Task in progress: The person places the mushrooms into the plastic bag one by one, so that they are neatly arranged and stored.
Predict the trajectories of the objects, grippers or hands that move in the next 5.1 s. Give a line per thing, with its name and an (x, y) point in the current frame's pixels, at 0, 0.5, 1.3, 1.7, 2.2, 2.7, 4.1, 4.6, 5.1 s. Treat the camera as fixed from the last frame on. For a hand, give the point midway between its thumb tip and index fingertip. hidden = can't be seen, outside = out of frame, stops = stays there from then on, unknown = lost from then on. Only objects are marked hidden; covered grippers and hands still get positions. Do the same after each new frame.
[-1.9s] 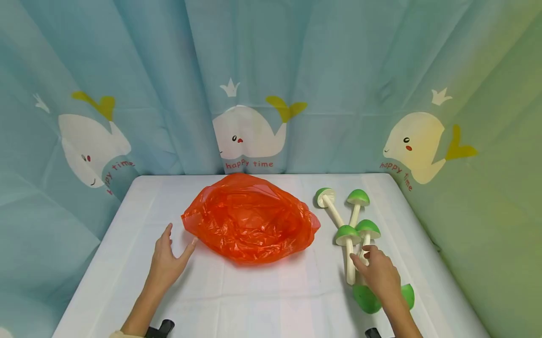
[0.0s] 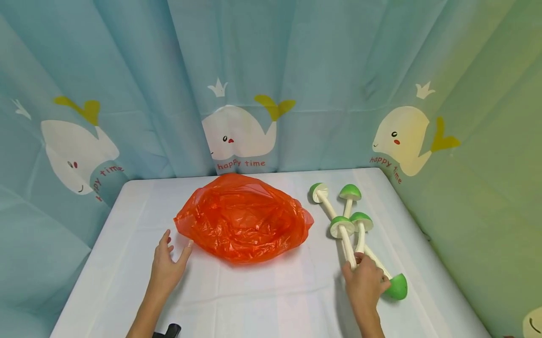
green-capped toy mushroom: (346, 240) (342, 237) (335, 242) (332, 228) (324, 218) (288, 223) (220, 210) (210, 214) (209, 218)
left hand: (177, 239) (176, 231) (187, 226) (187, 230) (187, 232) (188, 235) stops
right hand: (352, 261) (351, 253) (341, 255) (337, 248) (325, 246) (292, 261) (221, 231) (208, 234) (210, 244)

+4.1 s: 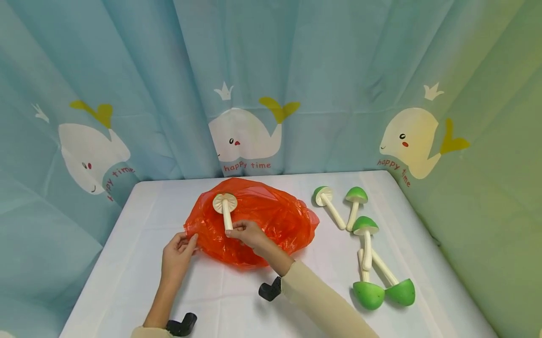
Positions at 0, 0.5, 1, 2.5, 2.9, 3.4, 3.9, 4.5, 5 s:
green-capped toy mushroom: (226, 211) (216, 215) (215, 218) stops
right hand: (226, 231) (214, 234) (216, 244) (218, 240) (224, 232) (241, 229) (263, 228) (323, 216) (340, 220)

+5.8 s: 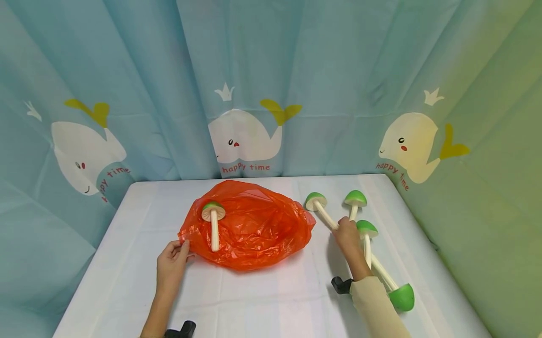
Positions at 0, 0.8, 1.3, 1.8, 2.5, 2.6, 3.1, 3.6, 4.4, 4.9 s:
green-capped toy mushroom: (322, 210) (325, 205) (322, 203) (313, 189) (258, 212) (248, 218) (242, 216) (239, 213) (235, 212) (233, 215)
right hand: (338, 230) (325, 222) (323, 222) (315, 217) (270, 242) (264, 247) (247, 237) (240, 230) (235, 235) (234, 237)

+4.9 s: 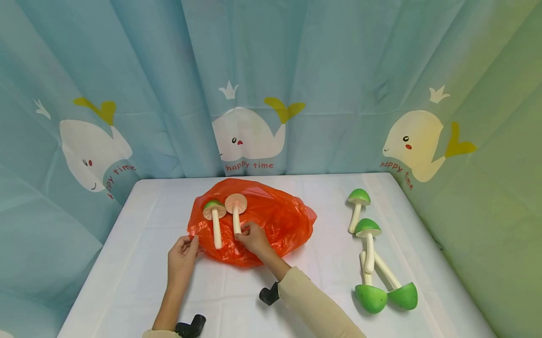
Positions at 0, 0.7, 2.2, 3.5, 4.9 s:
right hand: (237, 234) (234, 240) (249, 241) (367, 236) (372, 258)

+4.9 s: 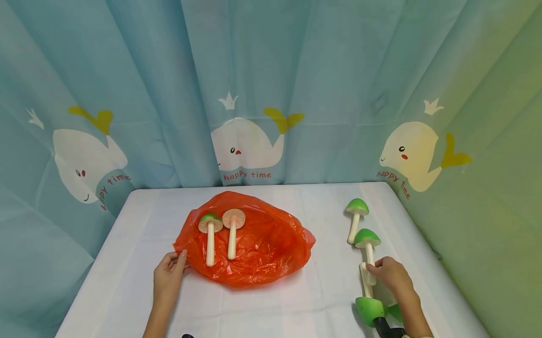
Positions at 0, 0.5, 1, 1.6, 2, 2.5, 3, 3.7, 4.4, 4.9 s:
green-capped toy mushroom with curved stem: (369, 251) (373, 248) (373, 243) (370, 231) (357, 218) (304, 219) (249, 243) (258, 227) stops
right hand: (372, 268) (380, 258) (380, 255) (379, 246) (366, 242) (314, 248) (264, 266) (260, 243) (261, 237) (258, 243)

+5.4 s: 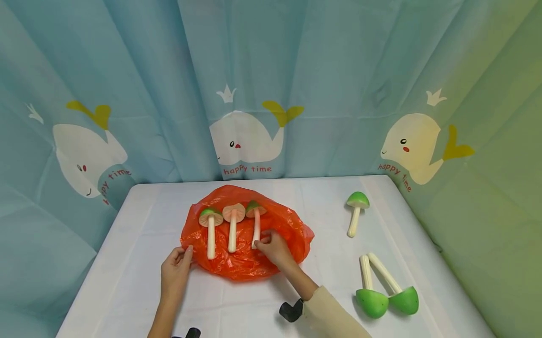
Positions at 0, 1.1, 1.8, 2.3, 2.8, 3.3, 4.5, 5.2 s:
green-capped toy mushroom: (357, 210) (357, 210) (357, 210) (357, 211) (353, 206) (336, 199) (258, 227) (275, 225)
right hand: (258, 240) (305, 218) (357, 218) (352, 232) (352, 220) (339, 212) (268, 256) (271, 242)

